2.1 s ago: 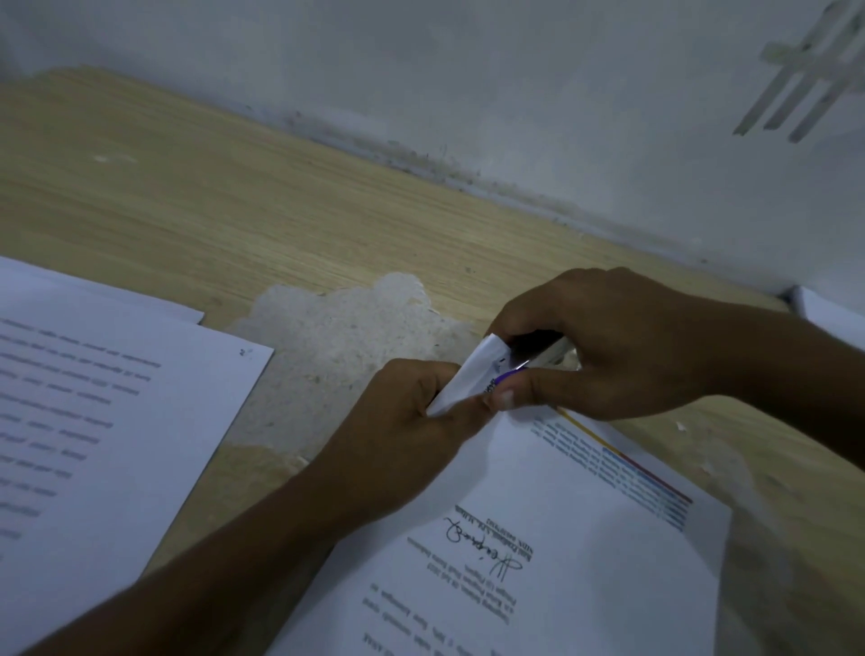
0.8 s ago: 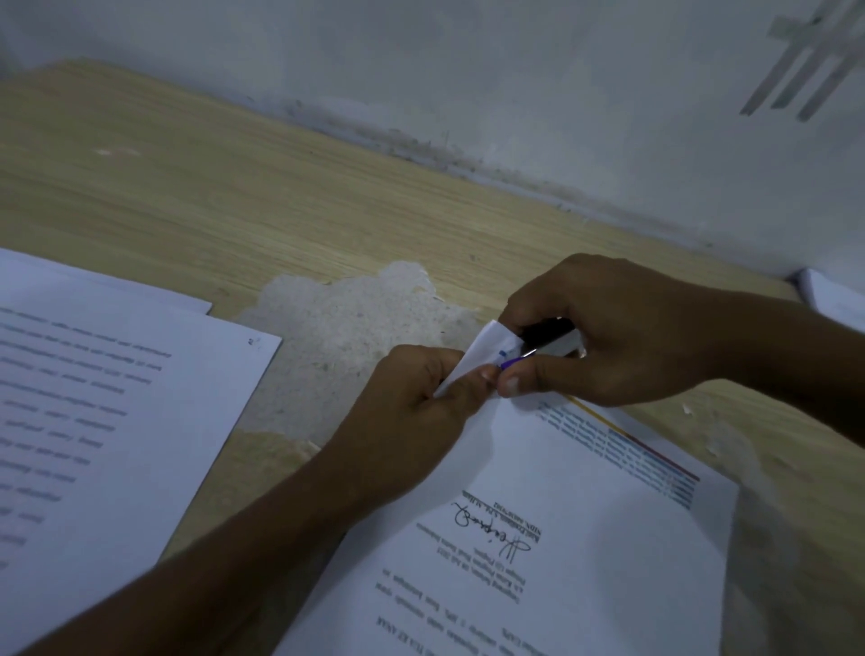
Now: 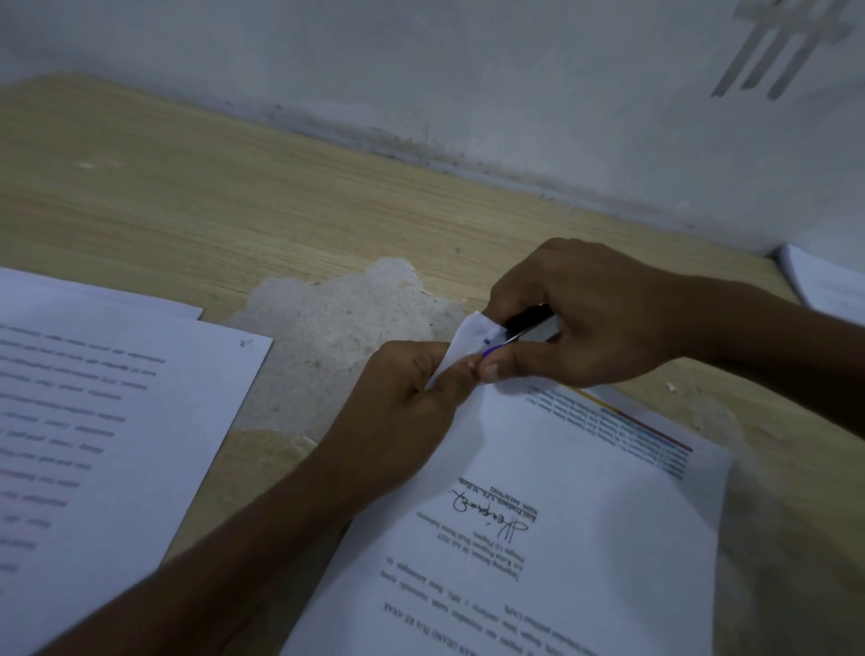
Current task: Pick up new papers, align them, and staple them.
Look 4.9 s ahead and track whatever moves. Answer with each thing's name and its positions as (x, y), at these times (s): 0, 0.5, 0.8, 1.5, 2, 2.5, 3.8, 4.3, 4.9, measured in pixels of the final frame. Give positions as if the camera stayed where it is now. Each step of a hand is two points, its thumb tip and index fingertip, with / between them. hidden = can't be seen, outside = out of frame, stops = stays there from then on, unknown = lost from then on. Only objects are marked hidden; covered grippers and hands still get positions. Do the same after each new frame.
purple and metal stapler: (527, 326) (524, 331) (522, 331) (527, 332) (534, 340) (568, 345) (586, 336) (665, 360) (648, 503)
signed letterhead papers: (524, 521) (524, 523) (522, 526) (525, 533) (525, 533) (542, 527) (551, 528) (595, 542) (623, 563)
left hand: (480, 355)/(465, 424) (478, 349)/(442, 413) (481, 346)/(444, 415) (485, 349)/(450, 414) (484, 348)/(457, 408) (478, 345)/(448, 407) (478, 347)/(503, 351) (524, 361)/(519, 349) (498, 398)/(512, 408)
right hand: (469, 361)/(506, 362) (467, 363)/(522, 357) (464, 363)/(521, 360) (466, 368)/(522, 366) (480, 393)/(489, 374) (540, 384)/(501, 351) (543, 372)/(527, 352) (609, 403)/(617, 356) (631, 407)/(627, 419)

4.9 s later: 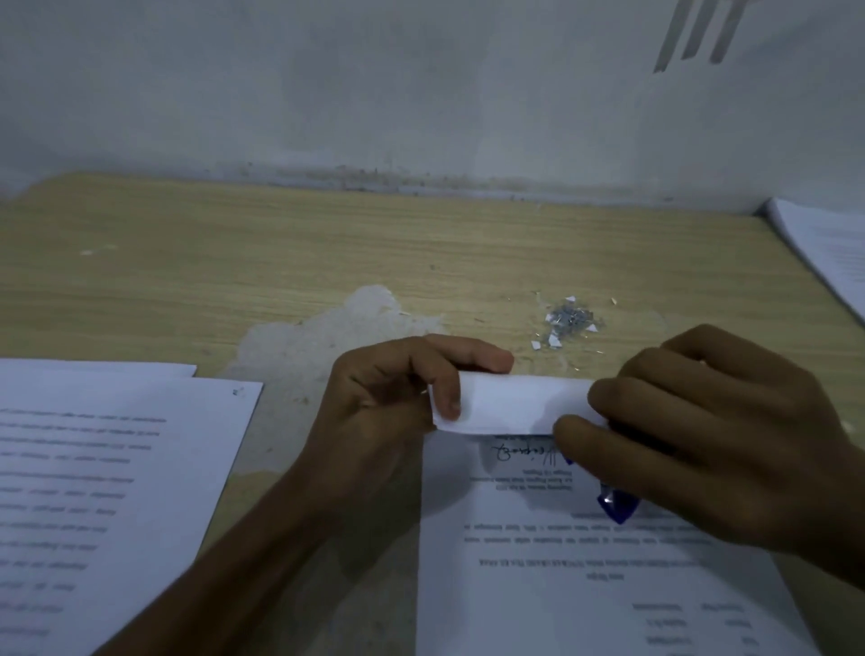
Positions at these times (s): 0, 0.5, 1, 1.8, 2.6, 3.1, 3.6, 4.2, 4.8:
purple and metal stapler: (619, 490) (612, 485) (588, 354) (502, 373) (492, 393) (499, 379) (495, 380) (497, 383) (492, 392)
signed letterhead papers: (595, 555) (601, 559) (618, 545) (600, 558) (599, 576) (574, 597) (568, 599) stops
left hand: (459, 408)/(465, 417) (461, 411)/(456, 408) (469, 378)/(497, 356) (465, 378)/(502, 380) (467, 374)/(492, 405) (471, 378)/(490, 385) (473, 381)/(500, 387) (459, 375)/(476, 394) (460, 379)/(471, 398)
right hand: (592, 397)/(587, 409) (575, 400)/(567, 399) (584, 342)/(554, 314) (475, 375)/(491, 359) (478, 376)/(500, 369) (462, 381)/(489, 376) (463, 379)/(500, 376) (456, 395)/(487, 376) (454, 407)/(481, 384)

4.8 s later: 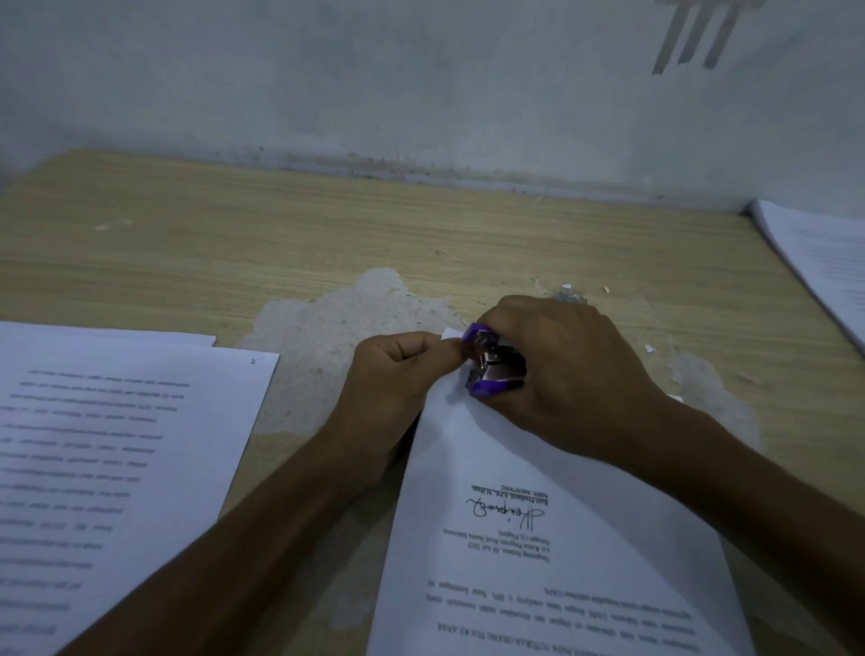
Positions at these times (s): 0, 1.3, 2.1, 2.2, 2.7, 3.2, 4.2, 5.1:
purple and metal stapler: (495, 363) (648, 245) (642, 249) (626, 260) (530, 327) (505, 341) (507, 326) (619, 355)
signed letterhead papers: (558, 541) (562, 502) (563, 506) (561, 506) (556, 510) (552, 515) (551, 525) (549, 541)
left hand: (467, 349)/(475, 369) (458, 345)/(478, 350) (473, 369)/(483, 348) (470, 366)/(482, 347) (477, 365)/(481, 334) (477, 365)/(468, 345) (463, 360)/(465, 330) (459, 352)/(467, 330)
right hand: (461, 374)/(485, 357) (590, 274)/(589, 271) (576, 263)/(581, 278) (587, 267)/(572, 278) (493, 368)/(463, 330) (476, 381)/(467, 365) (504, 332)/(470, 330) (601, 369)/(571, 329)

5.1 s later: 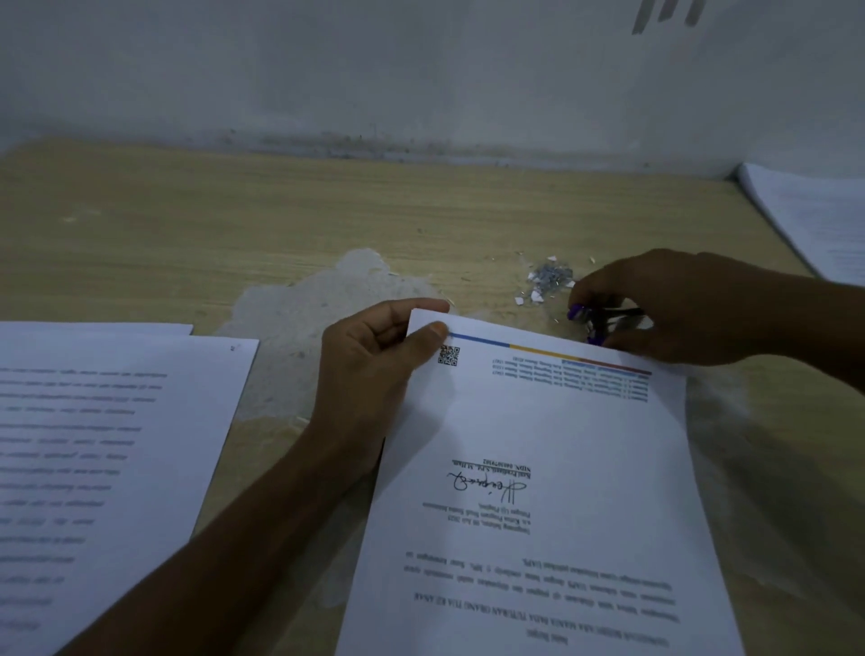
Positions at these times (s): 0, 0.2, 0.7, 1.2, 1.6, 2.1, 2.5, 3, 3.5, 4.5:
signed letterhead papers: (538, 511) (540, 510) (540, 472) (537, 473) (562, 455) (591, 376) (572, 381) (790, 340) outside outside
left hand: (441, 328)/(448, 305) (442, 321)/(456, 307) (448, 354)/(448, 348) (445, 397)/(451, 392) (444, 367)/(471, 300) (423, 294)/(439, 271) (425, 287)/(433, 270) (516, 292)/(541, 249) (825, 226)/(822, 217) (802, 218)/(760, 197)
right hand: (588, 339)/(557, 301) (600, 306)/(564, 281) (520, 339)/(496, 316) (533, 365)/(521, 361) (530, 328)/(521, 313) (703, 232)/(793, 159) (638, 369)/(630, 354) (786, 314)/(779, 296) outside outside

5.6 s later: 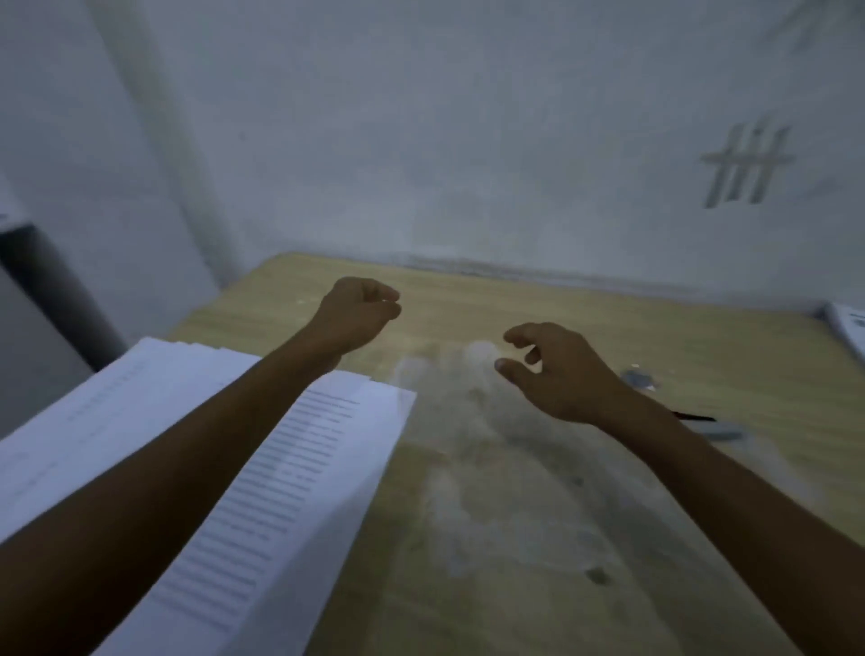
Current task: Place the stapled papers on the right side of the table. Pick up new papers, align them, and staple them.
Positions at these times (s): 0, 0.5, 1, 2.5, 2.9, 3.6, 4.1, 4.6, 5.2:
purple and metal stapler: (703, 425) (703, 425) (703, 425) (703, 425) (703, 425) (680, 424) (667, 361) (570, 354) (640, 391)
printed text papers: (264, 521) (240, 507) (251, 501) (552, 513) (555, 505) (561, 514) (564, 513) (570, 491) (551, 507)
left hand: (399, 306)/(401, 296) (266, 367)/(261, 353) (300, 380)/(268, 351) (478, 380)/(483, 374) (470, 374)/(463, 361) (481, 387)/(480, 376) (489, 380)/(489, 377) (495, 377)/(497, 374) (470, 381)/(488, 375)
right hand: (494, 358)/(503, 332) (346, 418)/(388, 373) (360, 420)/(385, 381) (621, 448)/(615, 428) (627, 450)/(616, 436) (657, 437)/(645, 400) (644, 371)/(633, 334) (550, 362)/(531, 326) (630, 404)/(614, 380)

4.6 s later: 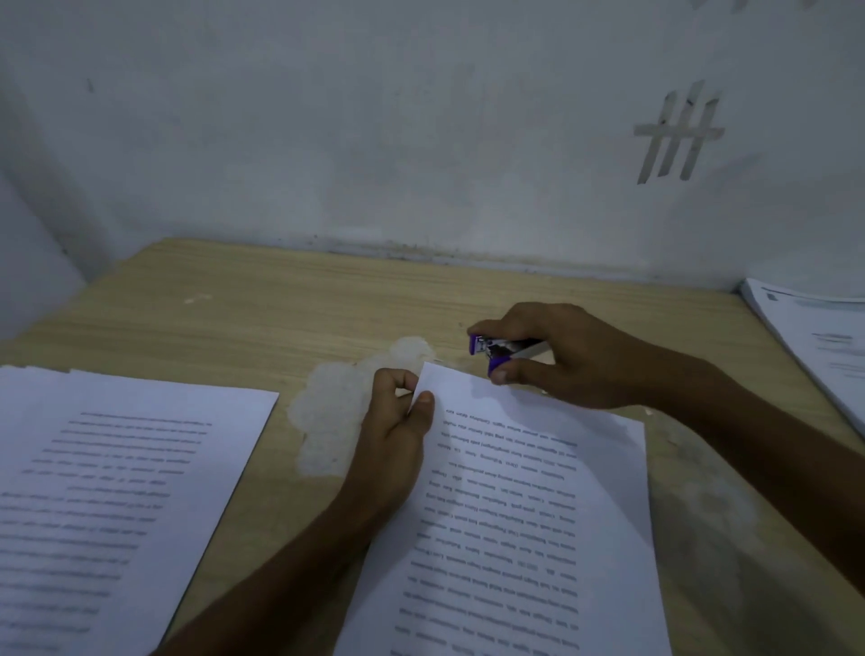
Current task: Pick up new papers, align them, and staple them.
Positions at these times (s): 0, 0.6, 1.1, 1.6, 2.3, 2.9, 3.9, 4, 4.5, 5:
purple and metal stapler: (507, 352) (581, 386) hidden hidden hidden (621, 409) (541, 355) (495, 363) (424, 382) (417, 389)
printed text papers: (514, 527) (490, 548) (495, 420) (521, 321) (527, 395) (481, 527) (487, 526) (489, 524) (474, 513) (471, 523)
left hand: (425, 386)/(426, 384) (395, 396)/(415, 387) (361, 227)/(373, 228) (420, 206)/(432, 194) (420, 294)/(443, 275) (392, 398)/(396, 389) (402, 403)/(402, 401) (402, 402)/(403, 401) (405, 406)/(401, 415) (407, 407)/(403, 417)
right hand: (486, 367)/(463, 323) (571, 401)/(554, 375) (663, 262)/(601, 280) (606, 334)/(624, 316) (621, 389)/(584, 356) (552, 535)/(554, 467) (525, 373)/(503, 332) (478, 385)/(454, 341) (409, 421)/(393, 384) (395, 413)/(393, 404)

